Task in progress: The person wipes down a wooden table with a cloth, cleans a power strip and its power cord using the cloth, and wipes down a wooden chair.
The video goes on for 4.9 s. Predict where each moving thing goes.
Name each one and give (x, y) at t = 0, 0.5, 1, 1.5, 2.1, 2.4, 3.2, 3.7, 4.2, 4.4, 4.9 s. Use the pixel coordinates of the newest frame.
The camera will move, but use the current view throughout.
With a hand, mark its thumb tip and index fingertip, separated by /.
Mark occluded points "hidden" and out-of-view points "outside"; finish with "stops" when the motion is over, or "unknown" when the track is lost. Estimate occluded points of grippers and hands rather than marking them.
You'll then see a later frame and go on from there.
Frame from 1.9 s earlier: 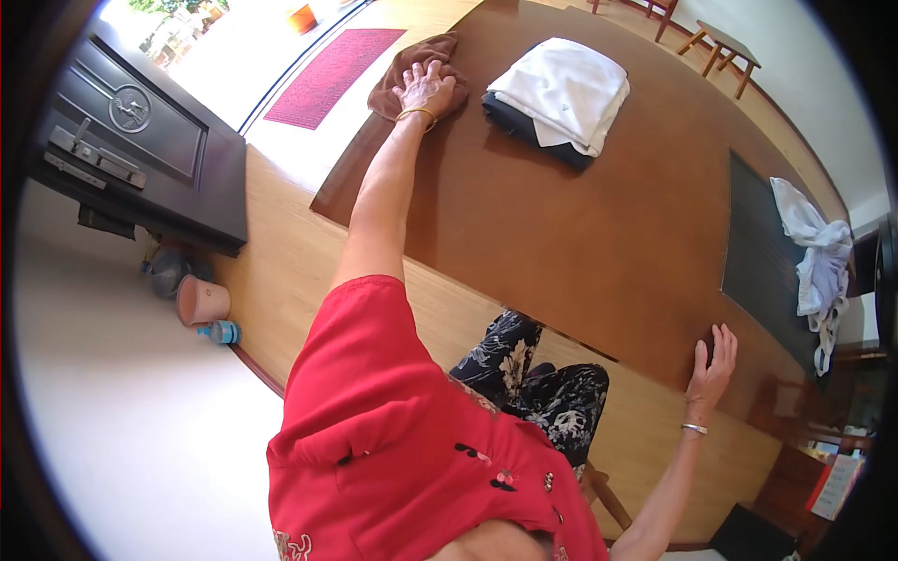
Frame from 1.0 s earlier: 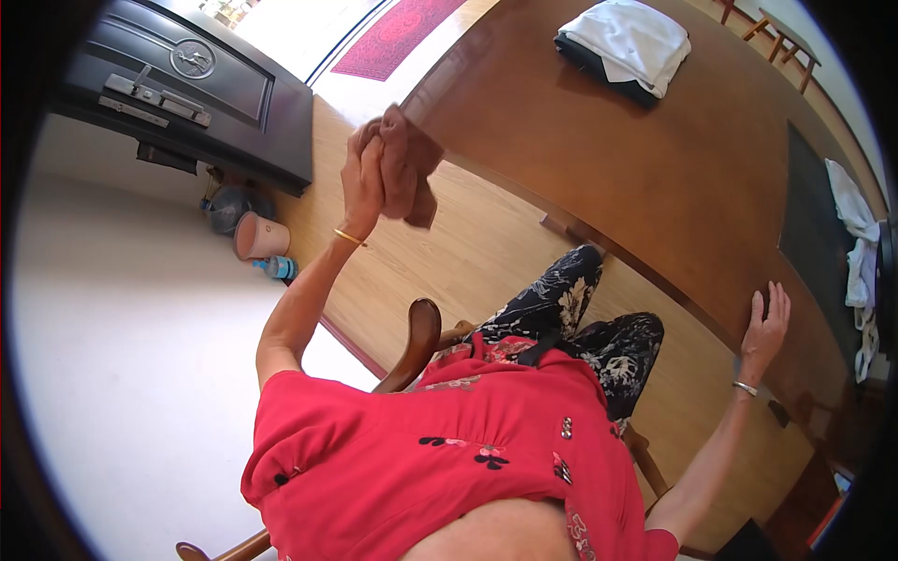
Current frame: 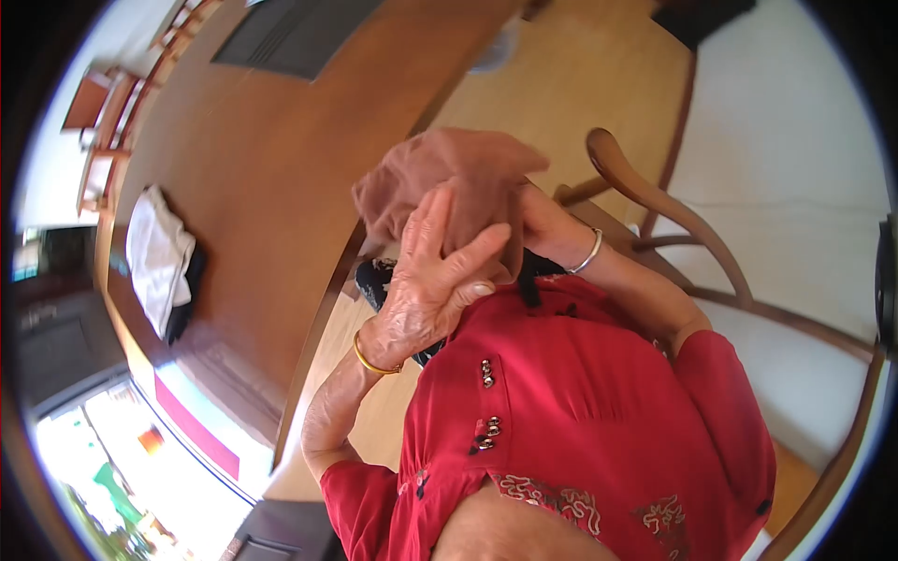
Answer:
brown cleaning cloth: (452, 182) (729, 187) (667, 205) (643, 202) (669, 204) (650, 197) (629, 188) (730, 290) (848, 344) (810, 329) (662, 285)
left hand: (489, 283)/(492, 227) (469, 142)/(467, 96) (387, 89)/(377, 70) (385, 91)/(377, 72) (386, 91)/(380, 70) (387, 90)/(381, 70) (385, 93)/(380, 72) stops
right hand: (489, 184)/(462, 177) (755, 217)/(747, 189) (658, 217)/(671, 182) (632, 203)/(648, 168) (605, 185)/(630, 147) (608, 159)/(622, 138) (662, 216)/(669, 183) (756, 303)/(760, 283) (861, 396)/(864, 404) (839, 359)/(846, 360) (698, 297)/(695, 296)

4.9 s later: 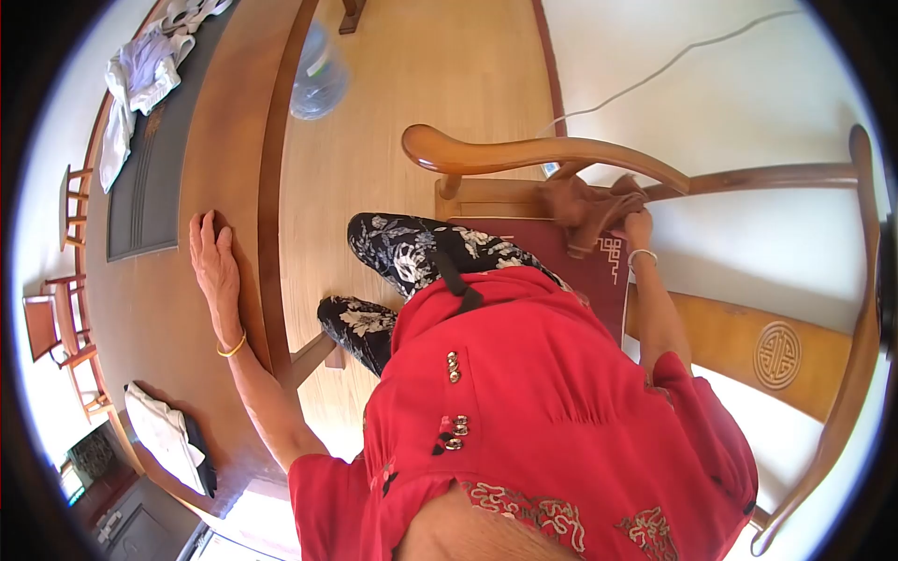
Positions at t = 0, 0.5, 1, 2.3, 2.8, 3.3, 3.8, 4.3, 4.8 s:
brown cleaning cloth: (589, 210) (546, 212) (450, 213) (856, 227) hidden hidden hidden hidden (615, 13)
right hand: (631, 203)/(630, 201) (563, 204)/(565, 200) (490, 206)/(475, 190) (864, 182)/(861, 164) unknown

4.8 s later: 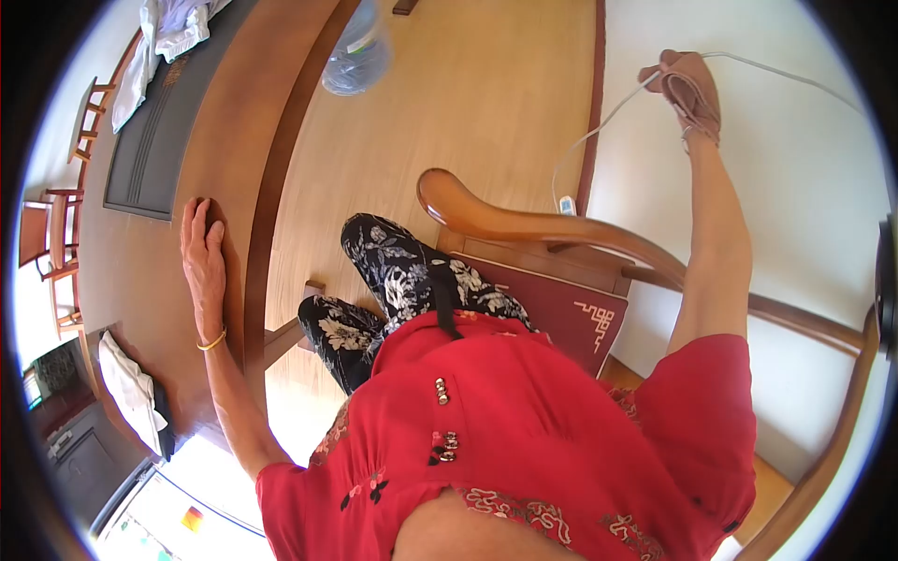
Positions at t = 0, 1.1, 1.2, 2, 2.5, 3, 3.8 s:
brown cleaning cloth: (686, 91) (612, 21) (623, 27) hidden (644, 77) (597, 121) (567, 158)
white power strip with cord: (567, 206) (540, 169) (541, 170) (545, 188) (535, 185) (540, 190) hidden
left hand: (212, 223)/(204, 201) (460, 46)/(448, 7) (502, 55)/(497, 36) (533, 170)/(521, 173) (519, 145)/(516, 134) (494, 77)/(481, 54) (776, 4)/(769, 30)
right hand: (688, 60)/(684, 57) (577, 17)/outside (599, 22)/outside unknown

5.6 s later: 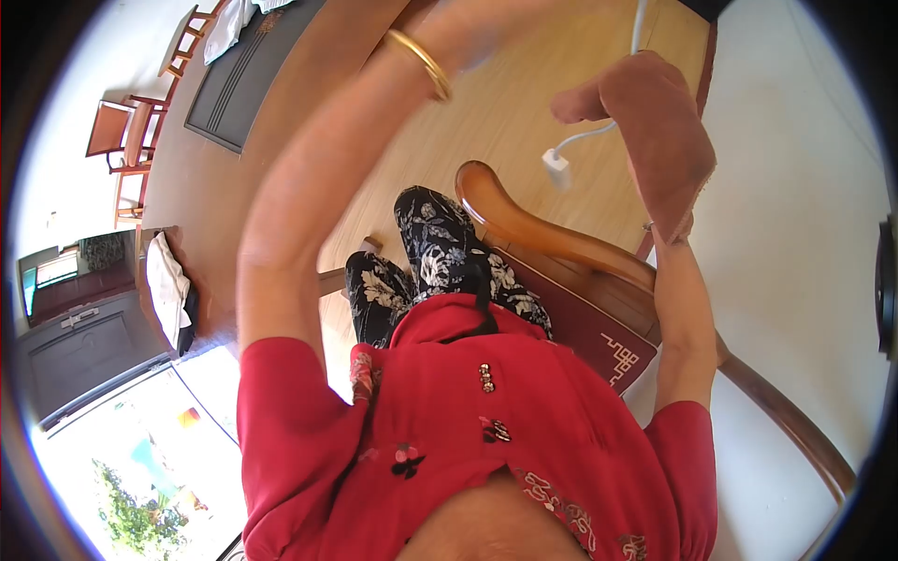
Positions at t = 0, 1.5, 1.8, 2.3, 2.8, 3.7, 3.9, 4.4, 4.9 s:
brown cleaning cloth: hidden (703, 118) (649, 108) (582, 126) (591, 139) (637, 77) (667, 101) (632, 86) (618, 75)
white power strip with cord: hidden (580, 179) (584, 129) (509, 124) (550, 115) (604, 114) (598, 119) (608, 120) (616, 132)

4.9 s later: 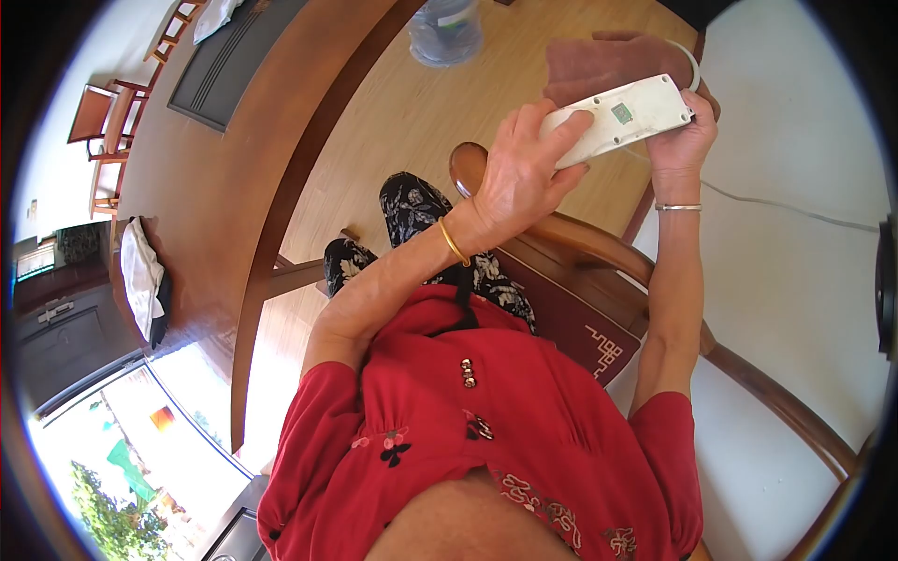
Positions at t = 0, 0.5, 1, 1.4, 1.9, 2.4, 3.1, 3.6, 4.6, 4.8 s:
brown cleaning cloth: (617, 67) (621, 69) (618, 74) (614, 75) (613, 75) (615, 76) (595, 75) (642, 108) (553, 46) (636, 68)
white power strip with cord: (615, 119) (621, 128) (620, 135) (616, 135) (617, 134) (618, 131) (617, 124) (577, 110) (565, 124) (572, 112)
left hand: (578, 167)/(586, 116) (570, 172)/(609, 139) (574, 184)/(621, 146) (570, 185)/(610, 146) (571, 181)/(609, 152) (575, 184)/(613, 144) (588, 184)/(588, 113) (520, 93)/(574, 108) (536, 109)/(568, 118) (524, 103)/(570, 117)
right hand: (684, 93)/(681, 75) (687, 102)/(678, 66) (681, 102)/(674, 68) (680, 103)/(671, 67) (683, 103)/(674, 64) (679, 98)/(673, 69) (685, 73)/(678, 72) (667, 71)/(656, 66) (601, 58)/(603, 38) (654, 54)/(661, 43)

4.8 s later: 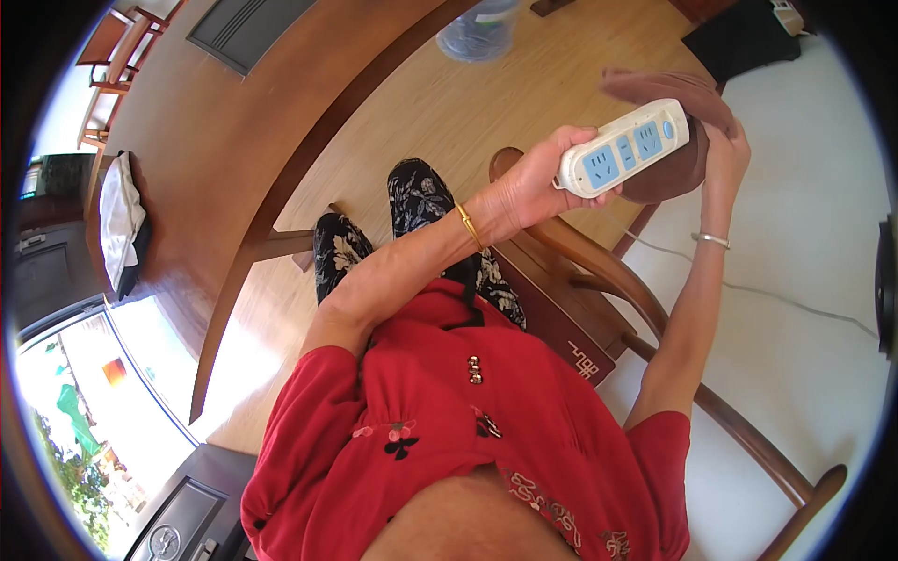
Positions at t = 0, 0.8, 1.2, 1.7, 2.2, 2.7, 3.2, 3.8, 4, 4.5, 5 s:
brown cleaning cloth: (681, 119) (710, 161) (581, 141) (531, 185) (513, 205) (501, 142) (615, 157) (594, 171) (576, 126) (504, 93) (610, 156)
white power strip with cord: (624, 147) (626, 151) (675, 114) (639, 130) (635, 164) (693, 132) (700, 121) (691, 98) (640, 72) (572, 97) hidden
left hand: (584, 126)/(619, 150) (577, 124)/(619, 150) (558, 123)/(585, 133) (502, 169)/(524, 158) (579, 199)/(594, 148) (606, 139)/(608, 114) (677, 133)/(681, 116) (637, 184)/(641, 170) (615, 120)/(615, 108) (552, 103)/(550, 93) (672, 163)/(662, 151)
right hand: (701, 112)/(708, 104) (738, 145)/(738, 138) (551, 221)/(586, 204) (490, 278)/(507, 253) (685, 169)/(678, 122) (663, 169)/(658, 140) (658, 165)/(652, 142) (688, 135)/(649, 127) (629, 155)/(599, 158) (657, 140)/(644, 142) (682, 158)/(687, 182)

